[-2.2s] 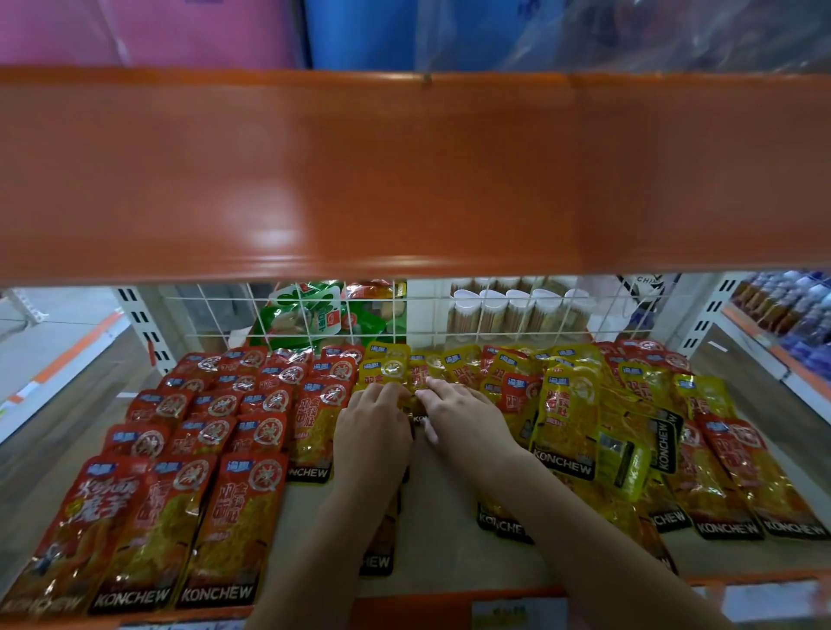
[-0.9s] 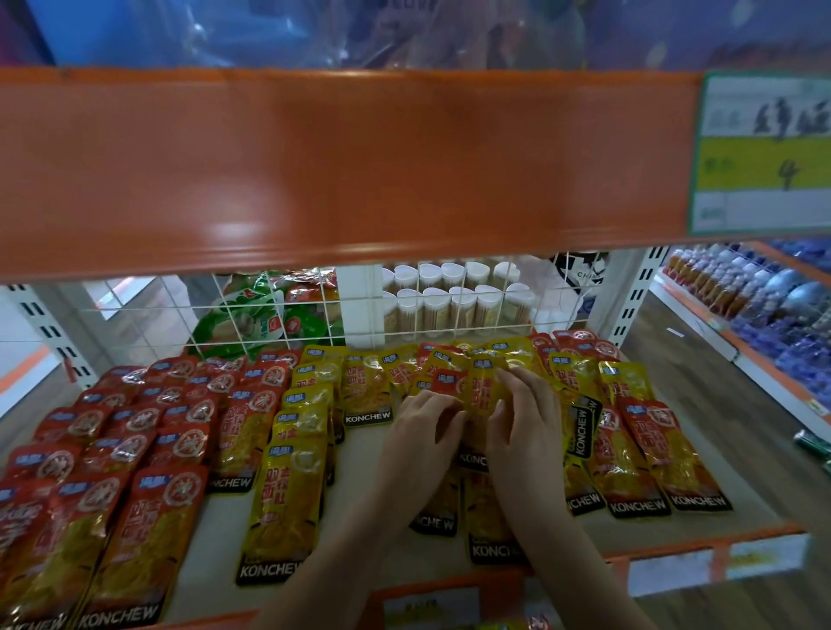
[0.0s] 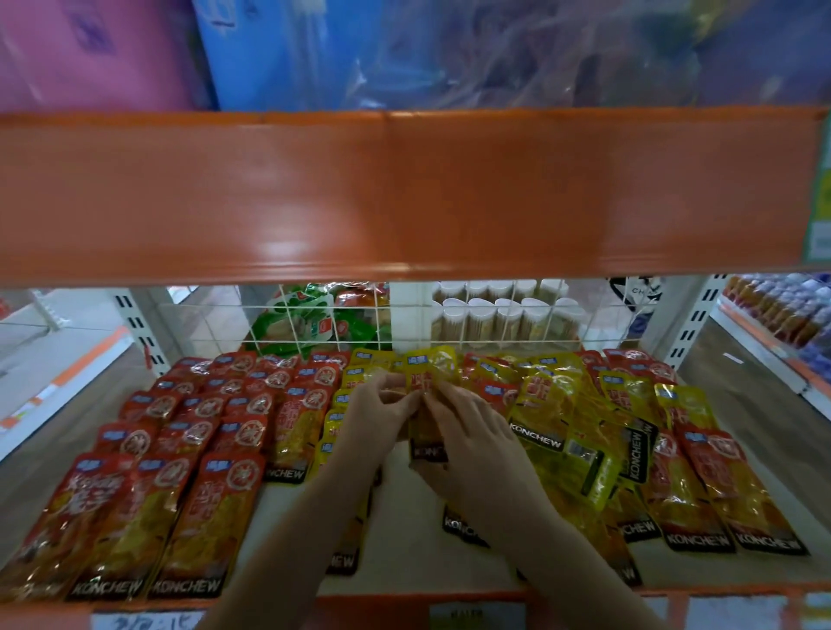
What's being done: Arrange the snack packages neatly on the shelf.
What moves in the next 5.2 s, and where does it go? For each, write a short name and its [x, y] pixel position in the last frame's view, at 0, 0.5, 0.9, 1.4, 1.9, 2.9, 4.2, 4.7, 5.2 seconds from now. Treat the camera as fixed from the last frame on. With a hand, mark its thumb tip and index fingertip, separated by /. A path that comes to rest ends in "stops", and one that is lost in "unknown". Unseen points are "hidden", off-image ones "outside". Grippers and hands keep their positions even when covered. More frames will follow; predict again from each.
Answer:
yellow Konchew snack packet: [430, 403] [403, 394] [401, 406] [410, 415] [415, 416] [414, 412] [412, 391] stops
yellow Konchew snack packet: [464, 513] [464, 513] [464, 513] [464, 513] [464, 513] [464, 513] [464, 513] [475, 486] [464, 467]
left hand: [423, 389]/[416, 379] [367, 377]/[378, 377] [378, 400]/[389, 385] [419, 421]/[416, 399] [430, 442]/[425, 403] [419, 452]/[412, 437] [452, 417]/[450, 414] [465, 427]/[456, 406] [444, 407]/[443, 399]
right hand: [409, 464]/[433, 393] [429, 413]/[408, 376] [407, 442]/[401, 390] [407, 373]/[400, 366] [403, 377]/[412, 370] [428, 361]/[427, 357] [509, 417]/[496, 406] [493, 457]/[496, 429] [507, 427]/[509, 419]

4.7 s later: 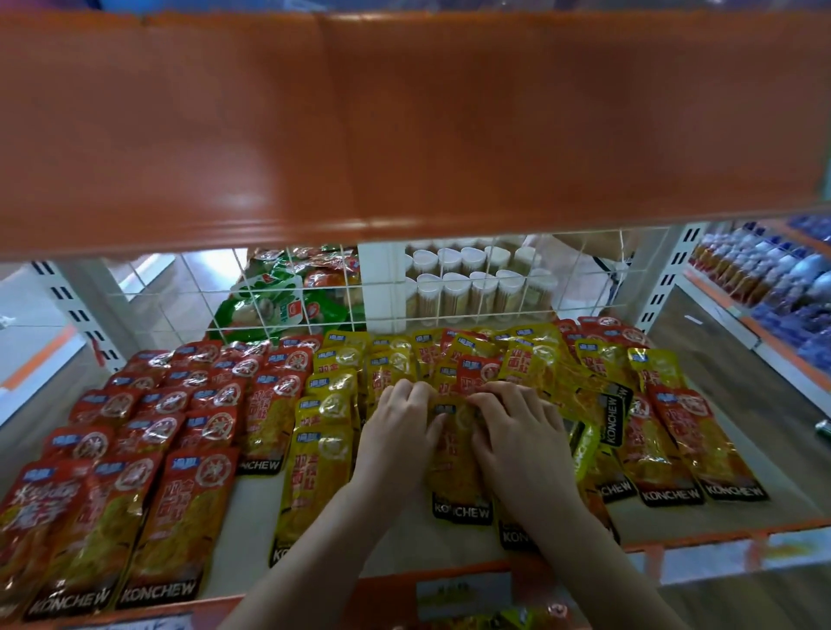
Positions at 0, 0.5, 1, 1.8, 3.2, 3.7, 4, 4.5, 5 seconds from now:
yellow Konchew snack packet: [457, 461] [445, 444] [405, 394] [390, 420] [389, 416] [391, 410] [392, 404] [385, 396] [389, 390]
left hand: [445, 403]/[435, 382] [423, 384]/[421, 376] [383, 360]/[391, 353] [344, 390]/[358, 382] [412, 450]/[405, 424] [406, 463]/[410, 426] [417, 435]/[417, 382] [421, 461]/[423, 394] [426, 424]/[416, 378]
right hand: [474, 430]/[476, 403] [487, 401]/[488, 392] [440, 415]/[424, 385] [412, 460]/[396, 421] [407, 345]/[415, 372] [407, 340]/[417, 370] [405, 338]/[415, 368] [398, 335]/[411, 366] [402, 344]/[414, 368]

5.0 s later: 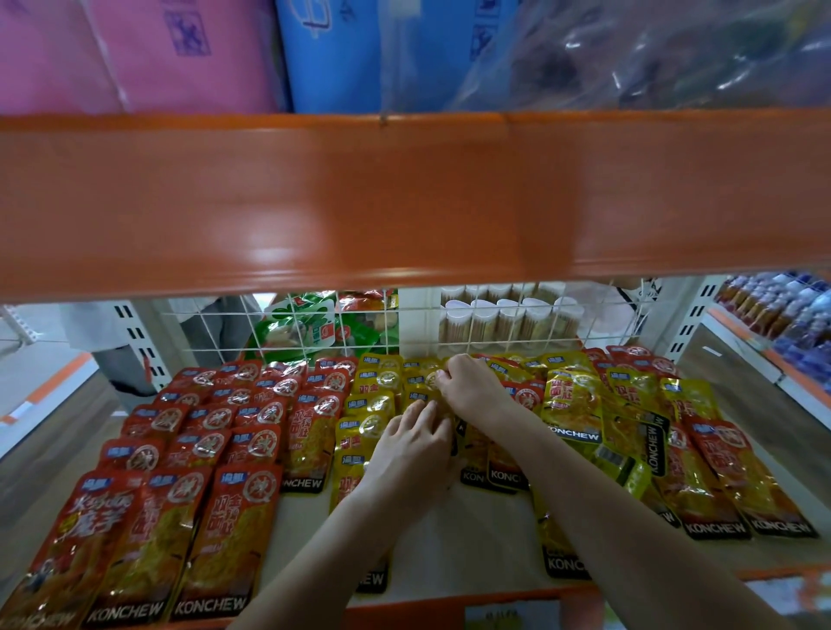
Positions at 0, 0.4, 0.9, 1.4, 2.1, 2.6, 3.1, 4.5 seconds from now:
yellow Konchew snack packet: [430, 413] [430, 440] [441, 440] [446, 439] [451, 442] [447, 422] stops
yellow Konchew snack packet: [473, 451] [473, 451] [473, 451] [473, 451] [473, 451] [473, 451] [473, 451] [492, 429]
left hand: [464, 447]/[452, 402] [418, 404]/[421, 395] [434, 407]/[427, 398] [433, 413]/[421, 405] [435, 410]/[419, 398] [475, 411]/[477, 405] [472, 429]/[471, 415] [489, 393]/[477, 359]
right hand: [439, 368]/[452, 391] [454, 365]/[455, 373] [461, 422]/[451, 401] [442, 391]/[443, 380] [448, 386]/[445, 371] [510, 434]/[509, 422] [498, 452]/[498, 430] [514, 452]/[517, 419]

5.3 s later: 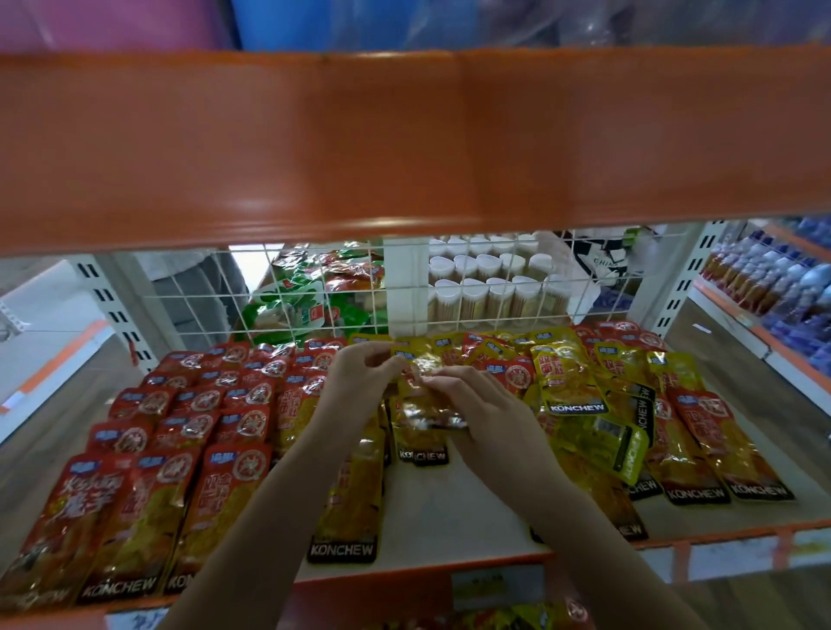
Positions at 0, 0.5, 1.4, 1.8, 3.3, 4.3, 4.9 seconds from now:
yellow Konchew snack packet: [431, 387] [417, 436] [401, 460] [424, 431] stops
left hand: [403, 354]/[407, 349] [387, 393]/[399, 384] [402, 395]/[411, 382] [410, 376]/[407, 364] [460, 367]/[469, 360] [527, 397]/[531, 379] [535, 389]/[528, 370]
right hand: [444, 421]/[430, 376] [440, 464]/[417, 430] [416, 465]/[414, 431] [435, 362]/[434, 346] [508, 357]/[501, 347] [537, 407]/[566, 369] [581, 390]/[576, 365]

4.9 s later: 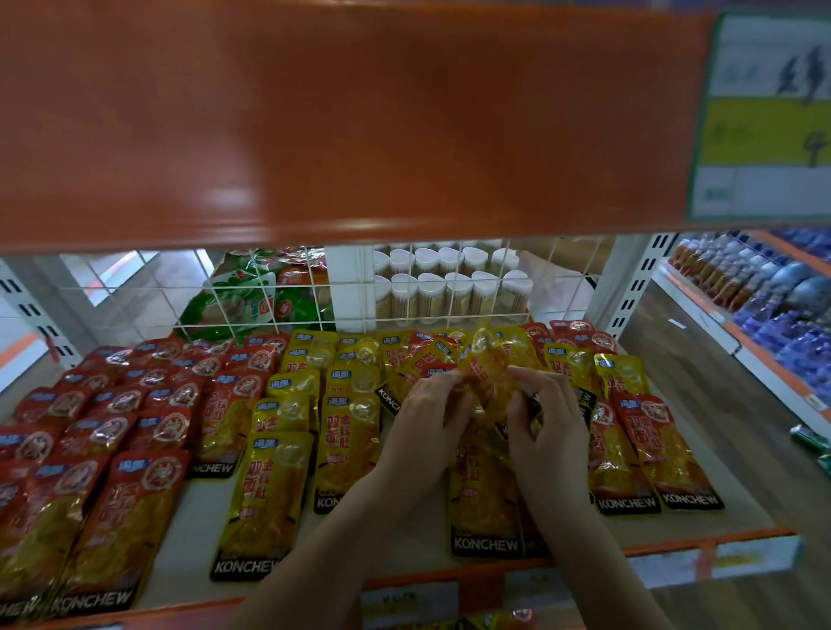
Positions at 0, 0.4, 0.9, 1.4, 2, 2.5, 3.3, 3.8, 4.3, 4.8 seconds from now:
yellow Konchew snack packet: [490, 387] [465, 398] [367, 398] [343, 465] [325, 497] [322, 509] [326, 507] [335, 511] stops
yellow Konchew snack packet: [405, 377] [405, 377] [405, 377] [405, 377] [405, 377] [405, 377] [405, 377] [405, 377] [405, 377] [437, 344]
left hand: [471, 393]/[468, 372] [449, 360]/[426, 331] [359, 368]/[364, 358] [339, 396]/[337, 382] [342, 399]/[340, 385] [342, 400]/[341, 385] [333, 387]/[336, 368] [366, 371]/[364, 350] [372, 374]/[374, 362] [383, 361]/[388, 342]
right hand: [517, 395]/[512, 370] [501, 397]/[486, 377] [401, 417]/[394, 398] [372, 471]/[357, 450] [356, 503]/[339, 487] [348, 496]/[339, 471] [357, 468]/[346, 457] [383, 421]/[374, 415] [380, 416]/[388, 398] [408, 418]/[412, 372]

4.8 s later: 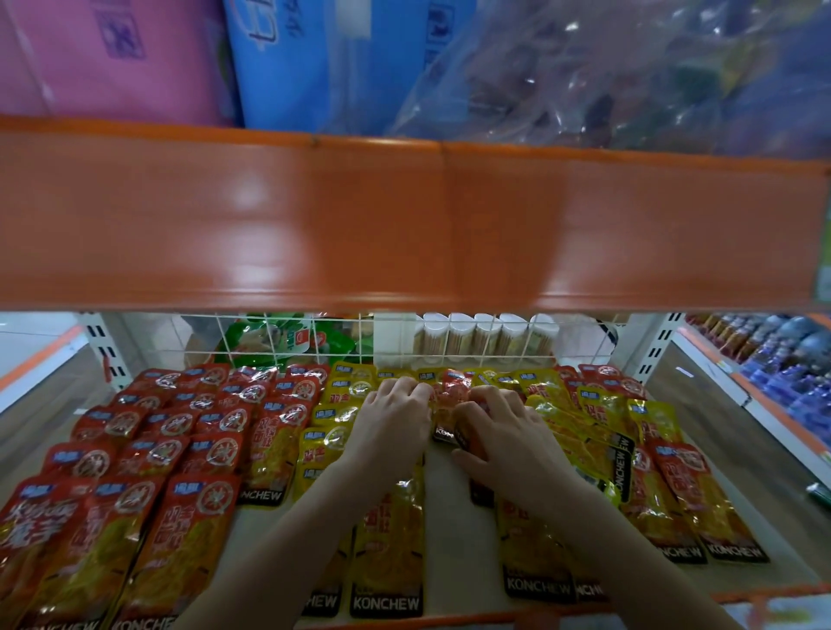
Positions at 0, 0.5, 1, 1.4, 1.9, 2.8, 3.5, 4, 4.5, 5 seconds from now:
red Konchew snack packet: [451, 400] [472, 391] [476, 391] [476, 398] [467, 360] [510, 429] [542, 432] [572, 415] [576, 415] [562, 421]
yellow Konchew snack packet: [484, 383] [500, 385] [490, 386] [484, 389] [475, 379] [603, 430] [620, 434] [620, 434] hidden hidden
left hand: [429, 397]/[431, 378] [448, 400]/[455, 403] [463, 397]/[440, 370] [449, 398]/[452, 377] [435, 373]/[438, 349] [482, 442]/[467, 409] [460, 416]/[472, 406] [501, 392]/[509, 386] [481, 433]/[486, 413] [487, 441]/[495, 415]
right hand: [452, 454]/[454, 408] [461, 445]/[474, 416] [477, 434]/[477, 420] [487, 423]/[484, 405] [508, 383]/[503, 376] [587, 430]/[633, 399] [547, 462]/[533, 450] [521, 421]/[530, 377] [592, 410]/[584, 381] [586, 427]/[573, 407]

